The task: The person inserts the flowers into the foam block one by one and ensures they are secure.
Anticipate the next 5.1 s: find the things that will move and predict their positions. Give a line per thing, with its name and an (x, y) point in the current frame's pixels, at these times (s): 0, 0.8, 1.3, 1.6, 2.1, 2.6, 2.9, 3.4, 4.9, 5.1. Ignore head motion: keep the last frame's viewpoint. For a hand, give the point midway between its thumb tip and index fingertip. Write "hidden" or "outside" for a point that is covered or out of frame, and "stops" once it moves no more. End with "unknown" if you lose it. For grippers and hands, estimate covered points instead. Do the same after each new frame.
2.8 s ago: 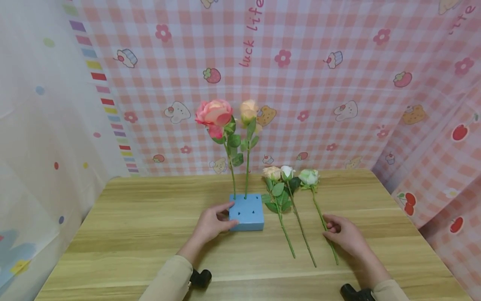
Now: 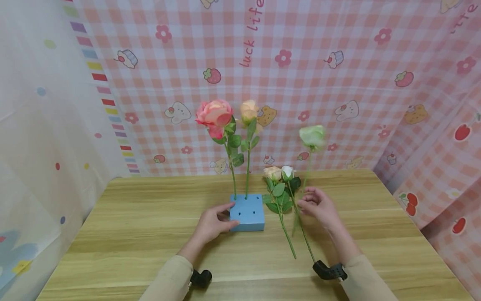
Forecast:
pale green rose: (308, 168) (291, 157) (282, 152) (278, 151) (270, 149) (265, 151) (265, 152) (265, 154) stops
right hand: (297, 195) (279, 182) (271, 176) (266, 174) (262, 171) (259, 174) (258, 176) (258, 179) (258, 183) (259, 184)

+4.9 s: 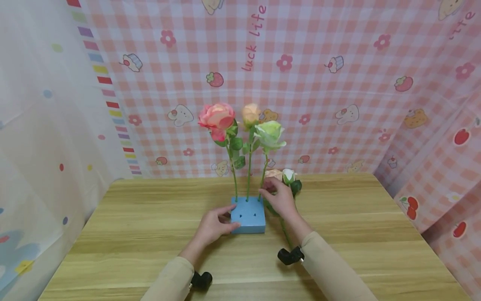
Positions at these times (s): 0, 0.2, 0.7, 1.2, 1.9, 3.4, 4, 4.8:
right hand: (259, 185) (260, 186) (273, 196) (289, 202) (297, 213) (295, 222) (296, 223) (298, 224)

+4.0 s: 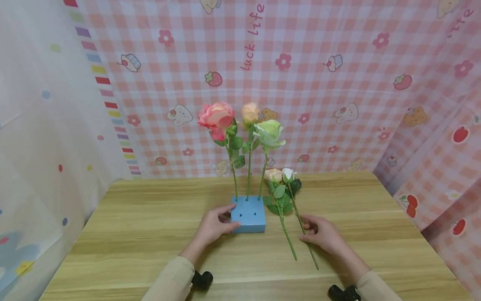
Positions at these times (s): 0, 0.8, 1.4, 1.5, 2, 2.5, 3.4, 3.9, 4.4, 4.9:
white rose: (296, 209) (297, 209) (297, 207) (297, 206) (304, 190) (311, 172) (308, 159) (285, 156) (256, 153) (246, 152)
right hand: (296, 222) (298, 224) (300, 223) (301, 222) (306, 213) (309, 205) (299, 198) (279, 196) (256, 194) (244, 192)

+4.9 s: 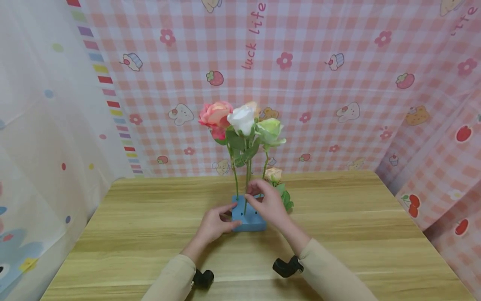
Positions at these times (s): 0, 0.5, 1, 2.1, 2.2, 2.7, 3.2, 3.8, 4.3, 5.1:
white rose: (247, 151) (241, 157) (239, 161) stops
right hand: (245, 191) (241, 192) (241, 195) (240, 197) (241, 197) (243, 197) (258, 203) (275, 209) (283, 218) (282, 225)

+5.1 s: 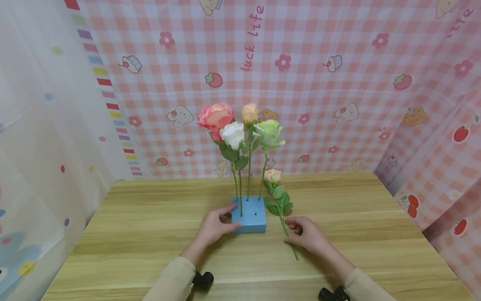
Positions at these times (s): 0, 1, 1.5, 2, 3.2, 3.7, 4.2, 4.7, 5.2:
open peach rose: (280, 209) (282, 209) (283, 209) (281, 207) (284, 202) (287, 195) (295, 180) (297, 170) (295, 165)
right hand: (281, 226) (288, 226) (289, 226) (287, 225) (291, 221) (290, 217) (289, 207) (285, 202) (280, 199)

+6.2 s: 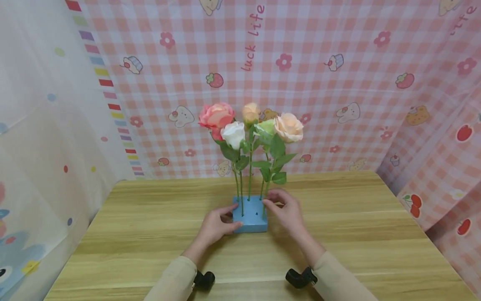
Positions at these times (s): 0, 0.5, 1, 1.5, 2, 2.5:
open peach rose: (274, 164) (269, 164) (266, 168) (265, 172) stops
right hand: (262, 196) (258, 195) (256, 197) (255, 200) stops

